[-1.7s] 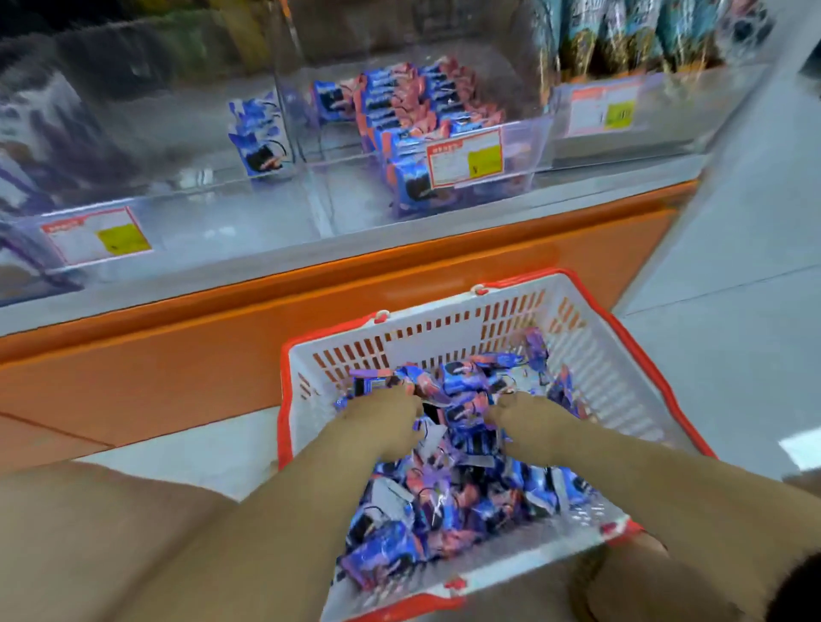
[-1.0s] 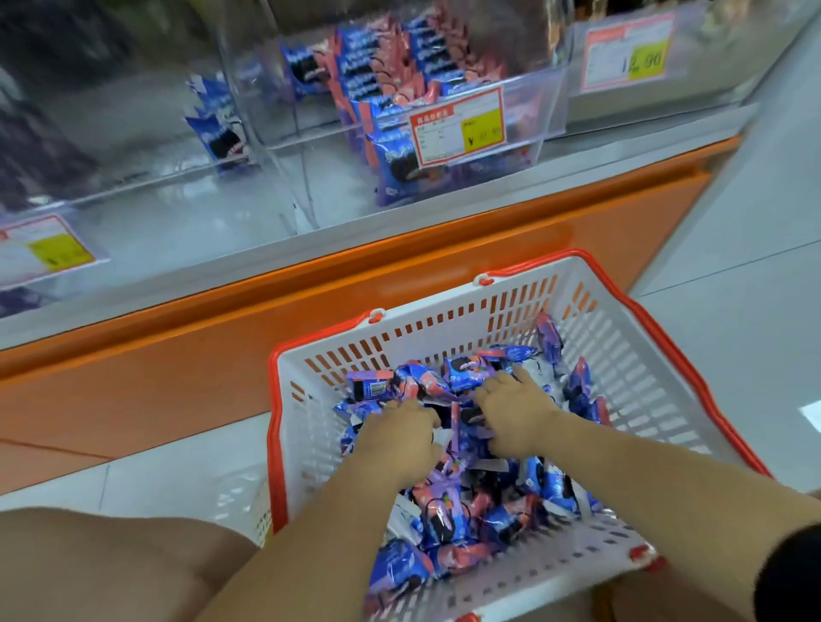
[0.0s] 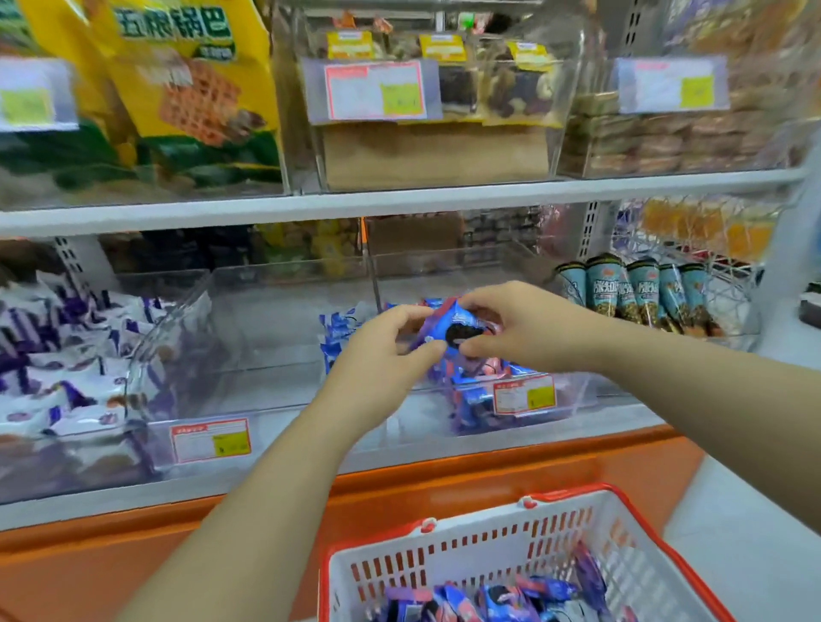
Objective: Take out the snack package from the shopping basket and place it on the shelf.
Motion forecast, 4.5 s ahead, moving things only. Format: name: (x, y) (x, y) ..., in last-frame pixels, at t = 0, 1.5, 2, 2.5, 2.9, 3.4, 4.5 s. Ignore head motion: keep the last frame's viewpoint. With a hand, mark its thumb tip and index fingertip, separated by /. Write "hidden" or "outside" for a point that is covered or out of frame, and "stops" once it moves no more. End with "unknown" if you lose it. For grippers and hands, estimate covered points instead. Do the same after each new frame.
blue and pink cookie packet: (453, 328) (402, 316) stops
blue and pink cookie packet: hidden hidden hidden hidden outside (505, 529) (417, 331)
left hand: (443, 346)/(447, 323) (386, 302)/(388, 287) (462, 438)/(471, 427) outside outside (544, 543)/(527, 462) (396, 303)/(410, 312)
right hand: (458, 350)/(453, 330) (412, 315)/(403, 301) (501, 502)/(490, 499) outside outside (535, 534)/(516, 494) (424, 347)/(419, 312)

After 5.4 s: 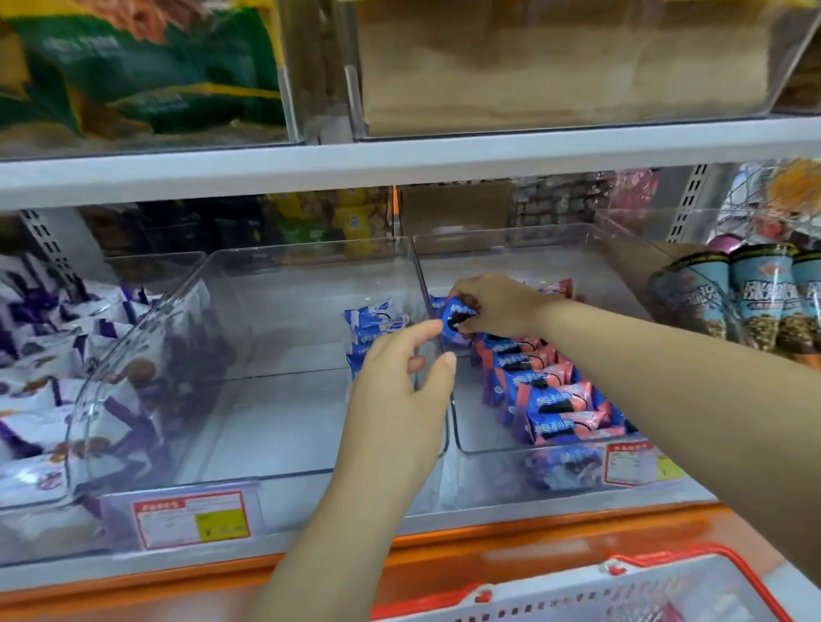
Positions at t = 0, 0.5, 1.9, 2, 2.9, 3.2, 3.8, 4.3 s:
blue and pink cookie packet: (458, 319) (451, 332) (450, 341) (450, 341) (450, 341) (450, 341) (450, 341) hidden
blue and pink cookie packet: hidden hidden outside outside outside (731, 561) (501, 291) (463, 321)
left hand: (448, 353)/(447, 316) (446, 353)/(444, 313) outside outside outside/(653, 611) (690, 566)/(644, 476) (430, 376)/(430, 333) (447, 365)/(440, 325)
right hand: (460, 333)/(455, 312) (460, 335)/(453, 324) outside outside outside outside (511, 317)/(520, 290) (472, 338)/(480, 312)

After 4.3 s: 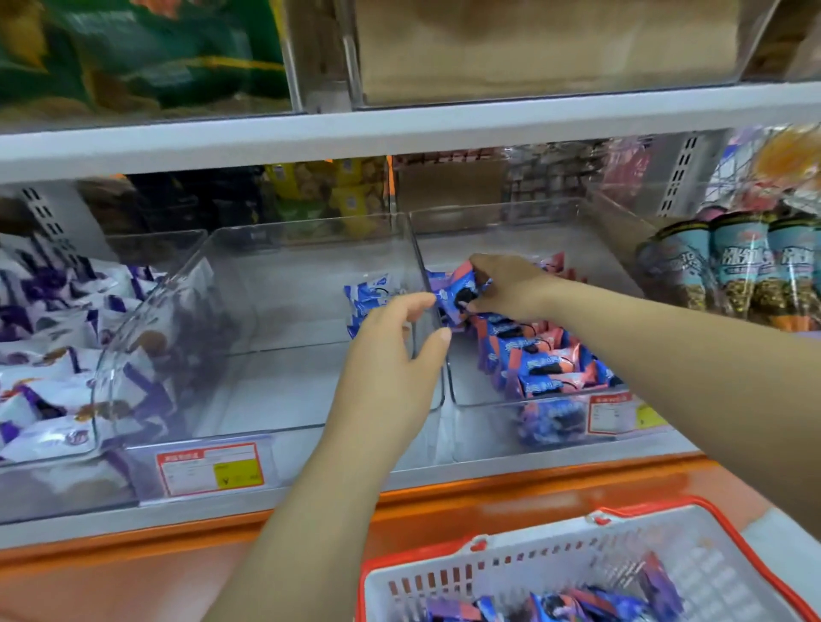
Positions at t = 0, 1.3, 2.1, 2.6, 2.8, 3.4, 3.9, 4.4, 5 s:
blue and pink cookie packet: (458, 294) (453, 323) (453, 323) (453, 323) (453, 323) (453, 323) (453, 323) (453, 323) hidden
blue and pink cookie packet: hidden hidden outside outside (621, 599) (670, 395) (547, 348) (492, 257) (463, 320)
left hand: (442, 328)/(435, 292) (545, 438)/(564, 413) outside outside (604, 573)/(595, 584) (651, 426)/(639, 362) (521, 334)/(558, 351) (443, 336)/(449, 314) (446, 351)/(463, 322)
right hand: (466, 310)/(474, 285) (605, 546)/(587, 530) outside outside outside/(626, 536) (658, 398)/(622, 400) (593, 388)/(557, 296) (495, 275)/(500, 245) (470, 326)/(470, 309)

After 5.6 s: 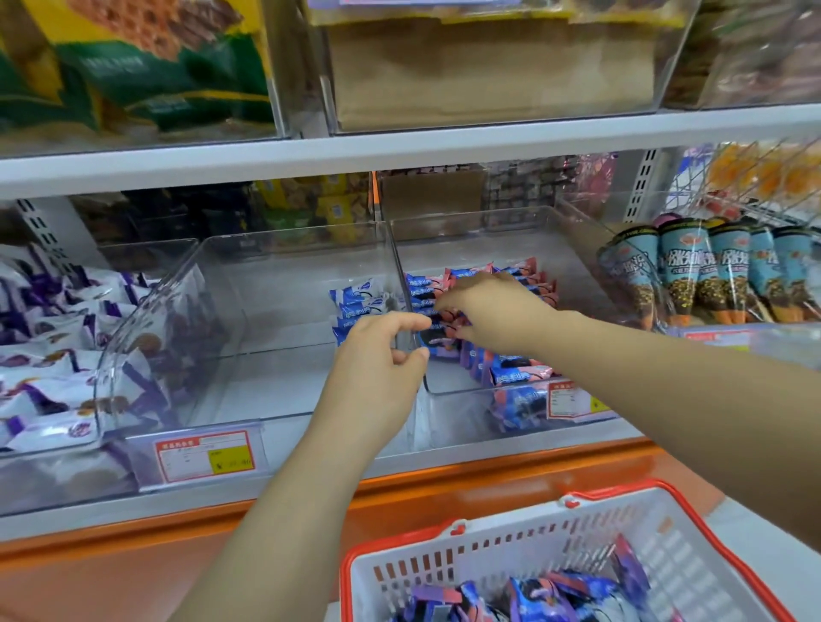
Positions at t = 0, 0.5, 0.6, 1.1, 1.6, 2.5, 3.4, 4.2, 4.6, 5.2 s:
blue and pink cookie packet: hidden outside outside outside (502, 616) (598, 406) (487, 280) (462, 289) (448, 334) (443, 346)
left hand: (421, 343)/(432, 316) (525, 540)/(538, 524) (503, 603)/(510, 579) outside outside (597, 413)/(576, 355) (459, 297)/(455, 280) (413, 325)/(407, 297) (424, 348)/(419, 311) (424, 347)/(418, 311)
right hand: (453, 328)/(433, 310) outside/(556, 616) outside outside outside (603, 438)/(570, 358) (495, 278)/(485, 289) (453, 310)/(451, 271) (460, 355)/(443, 320) (458, 348)/(445, 326)

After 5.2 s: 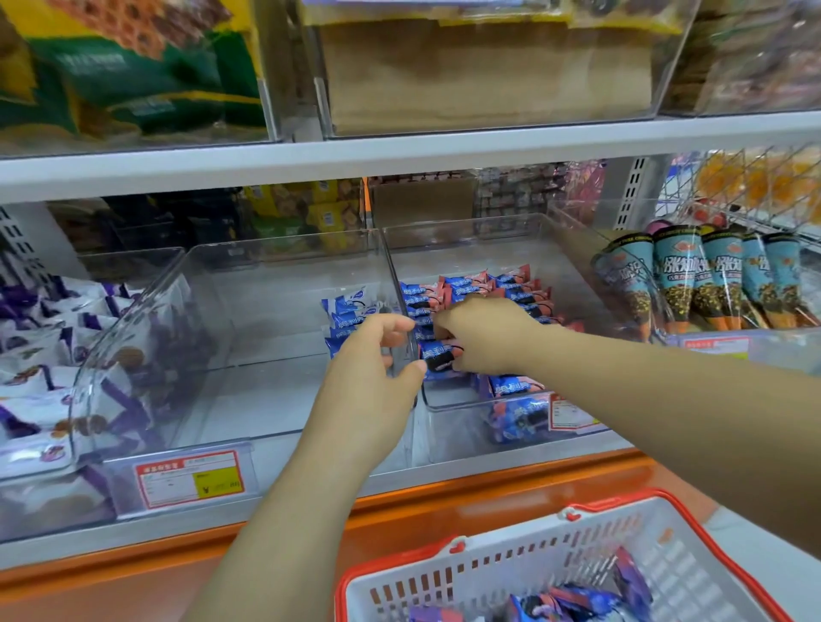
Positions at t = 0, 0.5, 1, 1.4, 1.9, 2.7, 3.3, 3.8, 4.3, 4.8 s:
blue and pink cookie packet: hidden hidden (543, 620) (543, 620) (543, 620) (638, 522) (592, 432) (560, 399) (526, 398) (575, 428)
left hand: (423, 359)/(416, 322) (425, 359)/(416, 319) (478, 399)/(501, 376) outside outside (633, 539)/(617, 506) (567, 416)/(614, 456) (523, 399)/(520, 385) (481, 390)/(492, 395) (562, 432)/(547, 401)
right hand: (455, 359)/(442, 336) (459, 343)/(445, 340) (554, 438)/(543, 432) outside outside/(580, 621) (682, 536)/(683, 534) (628, 484)/(576, 408) (604, 445)/(565, 387) (593, 412)/(607, 427) (577, 356)/(579, 360)

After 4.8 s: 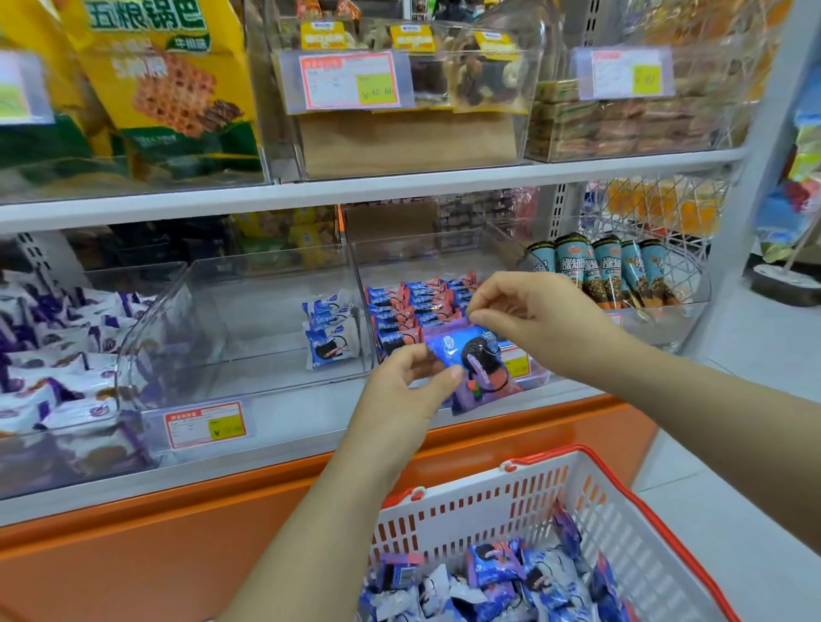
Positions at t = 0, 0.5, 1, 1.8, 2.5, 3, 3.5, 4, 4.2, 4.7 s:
blue and pink cookie packet: (471, 364) (429, 279) (405, 356) (406, 355) (406, 355) (406, 355) (406, 355) (406, 355) (406, 355) hidden
blue and pink cookie packet: (496, 562) (496, 562) (496, 562) (496, 562) (493, 563) (497, 561) (515, 479) (459, 342) (430, 298) (411, 342)
left hand: (461, 366)/(452, 347) (378, 330)/(378, 302) (381, 351)/(390, 325) (457, 404)/(472, 400) (472, 584)/(468, 566) (483, 563)/(468, 556) (521, 484)/(519, 487) (471, 340)/(458, 322) (419, 299)/(401, 277) (380, 366)/(391, 342)
right hand: (470, 317)/(470, 319) (432, 298)/(429, 285) (411, 358)/(395, 339) (499, 452)/(494, 449) (503, 579)/(505, 545) (498, 578)/(517, 581) (525, 510)/(528, 488) (456, 365)/(439, 335) (433, 319)/(425, 295) (419, 351)/(413, 329)

